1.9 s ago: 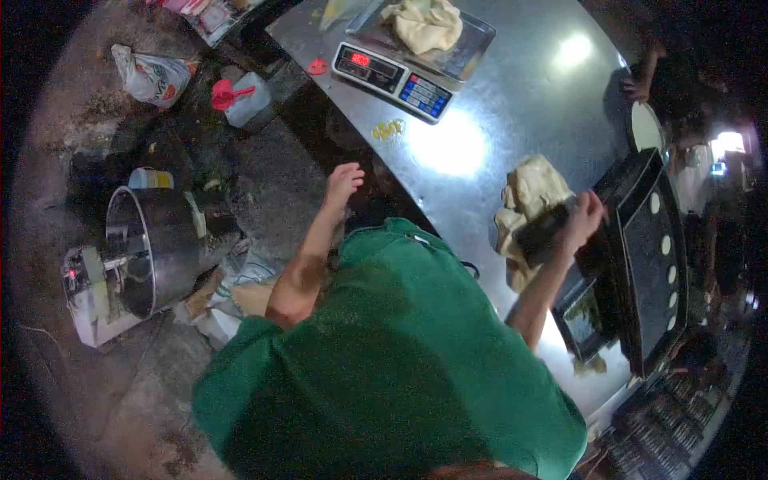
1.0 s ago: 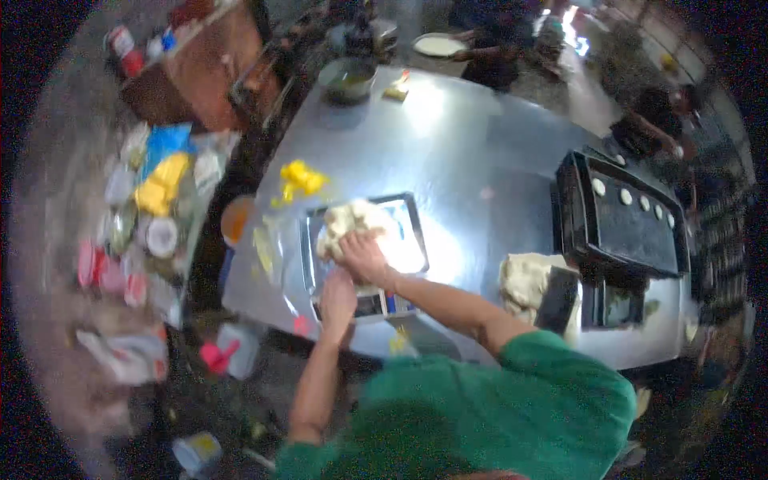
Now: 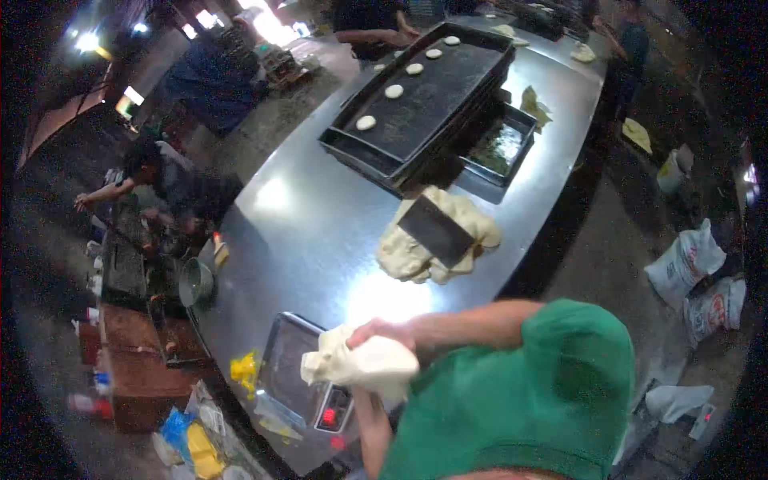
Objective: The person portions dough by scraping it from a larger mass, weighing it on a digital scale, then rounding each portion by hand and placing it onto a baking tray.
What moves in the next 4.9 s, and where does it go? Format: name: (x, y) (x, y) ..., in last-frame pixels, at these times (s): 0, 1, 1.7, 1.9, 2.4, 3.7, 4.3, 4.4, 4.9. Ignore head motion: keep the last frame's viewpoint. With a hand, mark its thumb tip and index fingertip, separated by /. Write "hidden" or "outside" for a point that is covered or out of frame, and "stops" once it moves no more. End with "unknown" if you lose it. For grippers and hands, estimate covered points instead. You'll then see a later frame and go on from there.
pale dough portion: (362, 362) (409, 332) (452, 331) (473, 309) (498, 286) (432, 401) (398, 338) (404, 334) (417, 324)
left hand: (330, 357)/(346, 330) (336, 406)/(338, 393) (409, 325)/(426, 313) (414, 316)/(454, 308) (504, 291)/(463, 285) (392, 378)/(384, 375) (357, 334)/(357, 327) (378, 324)/(377, 320) (405, 315)/(398, 308)
right hand: (348, 344)/(341, 361) (423, 346)/(413, 327) (431, 285)/(429, 313) (461, 263)/(451, 280) (479, 255)/(466, 253) (407, 387)/(361, 359) (481, 324)/(471, 327) (479, 315)/(474, 314) (411, 301)/(409, 303)

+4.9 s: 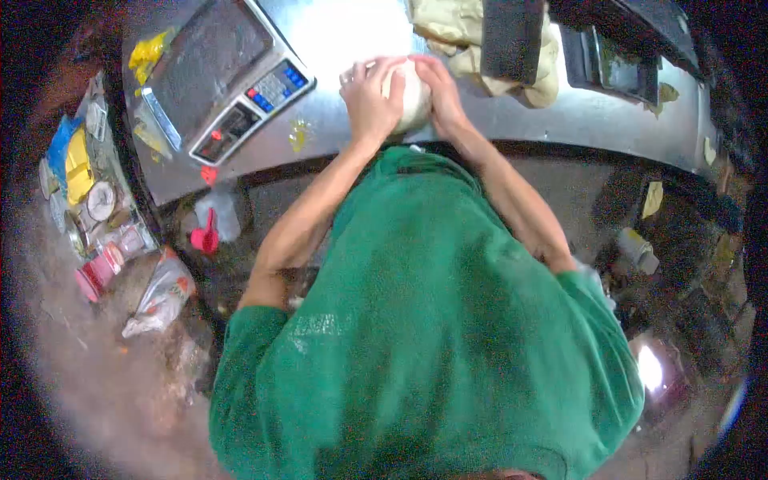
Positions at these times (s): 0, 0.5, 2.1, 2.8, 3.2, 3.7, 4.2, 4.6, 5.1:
pale dough portion: (406, 96) (379, 84) (401, 85) (487, 212) (557, 285) (629, 389) hidden hidden hidden
black rectangular dough scraper: (512, 40) (512, 40) (512, 40) (512, 40) (512, 40) (512, 40) (512, 40) (511, 34) (507, 14)
left hand: (405, 76)/(401, 60) (423, 81)/(416, 59) (386, 54)/(391, 51) (458, 153)/(468, 147) (568, 245)/(555, 230) (554, 226)/(549, 217) (509, 233)/(506, 215) (365, 175)/(359, 162) (416, 39)/(415, 32)
right hand: (421, 65)/(412, 63) (395, 43)/(391, 37) (363, 56)/(377, 49) (501, 198)/(516, 175) (580, 283)/(576, 271) (637, 375)/(641, 368) (578, 197)/(570, 190) (516, 57)/(549, 61) (505, 10)/(528, 0)

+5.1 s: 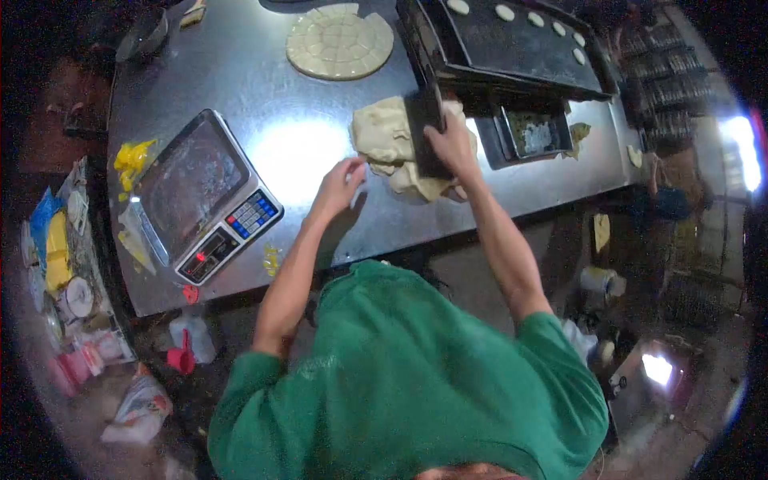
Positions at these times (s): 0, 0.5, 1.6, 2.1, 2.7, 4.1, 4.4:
pale dough portion: hidden hidden (392, 182) (372, 181) (271, 217) (182, 181) (182, 181)
black rectangular dough scraper: (428, 130) (407, 90) (396, 114) (425, 177) (396, 164) (448, 198) (411, 180)
large dough mass: (406, 146) (419, 148) (441, 137) stops
small dough scrap: hidden hidden hidden hidden hidden (416, 192) (406, 207)
left hand: (362, 168)/(360, 161) (384, 90)/(381, 86) (402, 184)/(377, 154) (391, 175)/(379, 154) (273, 232)/(256, 198) (416, 201)/(411, 192) (407, 211)/(398, 212)
right hand: (426, 128)/(443, 112) (409, 98)/(419, 89) (409, 120)/(414, 114) (427, 170)/(439, 157) (394, 160)/(404, 145) (453, 196)/(458, 178) (408, 180)/(408, 161)

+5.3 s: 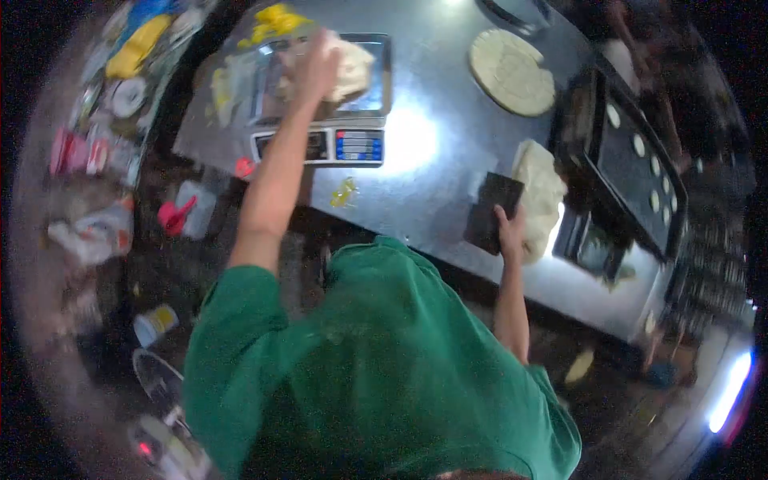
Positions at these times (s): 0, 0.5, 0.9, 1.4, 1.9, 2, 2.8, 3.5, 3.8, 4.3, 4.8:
black rectangular dough scraper: (494, 211) (520, 271) (539, 257) (492, 197) (492, 192) (491, 191) (524, 266) (514, 243) (478, 223) (485, 213) (483, 217)
small dough scrap: hidden hidden hidden (481, 198) (353, 136) (333, 108) hidden hidden hidden hidden hidden
small dough scrap: hidden hidden hidden hidden hidden hidden hidden (502, 239) (470, 240) (319, 95) hidden
left hand: (336, 51)/(322, 33) (477, 172)/(481, 164) (505, 193)/(504, 188) (480, 197)/(480, 194) (352, 129)/(357, 124) (334, 100)/(335, 93) (489, 186)/(490, 184) (496, 246)/(502, 242) (470, 236)/(466, 230) (341, 107)/(314, 91) (348, 69)/(323, 39)
right hand: (498, 206)/(506, 199) (532, 272)/(538, 268) (552, 262)/(557, 255) (496, 197)/(508, 188) (496, 189)/(508, 187) (497, 188)/(507, 188) (537, 268)/(546, 267) (527, 253)/(535, 243) (487, 222)/(496, 210) (486, 208)/(494, 202) (487, 209)/(494, 204)

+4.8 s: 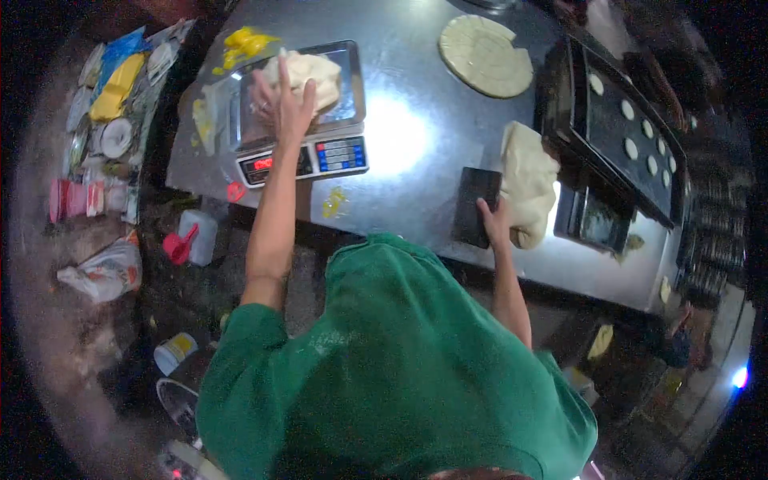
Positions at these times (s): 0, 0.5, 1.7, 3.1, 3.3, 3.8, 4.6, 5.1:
pale dough portion: (302, 83) (302, 83) (302, 83) (299, 83) (297, 83) (387, 77) (422, 199) (453, 126)
black rectangular dough scraper: (478, 206) (520, 241) (476, 214) (511, 189) stops
left hand: (315, 82)/(284, 58) (504, 191)/(506, 187) (393, 211)/(388, 207) (264, 137)/(263, 132) (274, 135)/(273, 131) (309, 106)/(291, 107) (416, 187)/(422, 178) (330, 164)/(339, 137)
right hand: (478, 199)/(486, 192) (529, 245)/(535, 239) (484, 213)/(490, 202) (277, 123)/(262, 102) (273, 108)/(269, 87) (427, 44)/(422, 43) (478, 193)/(461, 173) (498, 136)/(489, 130)

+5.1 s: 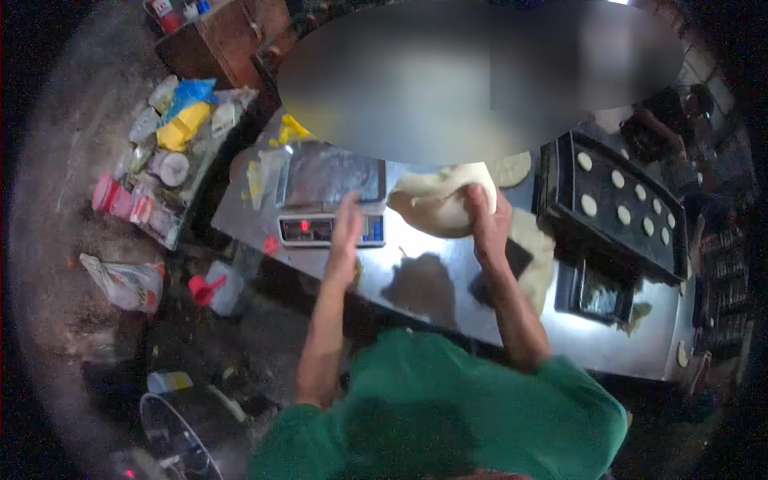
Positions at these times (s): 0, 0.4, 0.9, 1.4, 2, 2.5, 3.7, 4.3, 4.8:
pale dough portion: (444, 199) (423, 265) (461, 269) (514, 297) (526, 322) (492, 310) (438, 223) (444, 226) (445, 236)
left hand: (350, 213)/(359, 200) (374, 260)/(383, 263) (442, 237)/(460, 239) (495, 285)/(490, 271) (523, 312)/(512, 273) (494, 271)/(497, 234) (460, 224)/(462, 214) (464, 229)/(463, 208) (433, 234)/(434, 232)
right hand: (466, 195)/(465, 195) (441, 241)/(433, 246) (518, 267)/(480, 261) (544, 288)/(532, 286) (568, 321)/(526, 283) (514, 276)/(499, 260) (449, 201)/(452, 195) (447, 201)/(445, 199) (443, 226)/(454, 216)

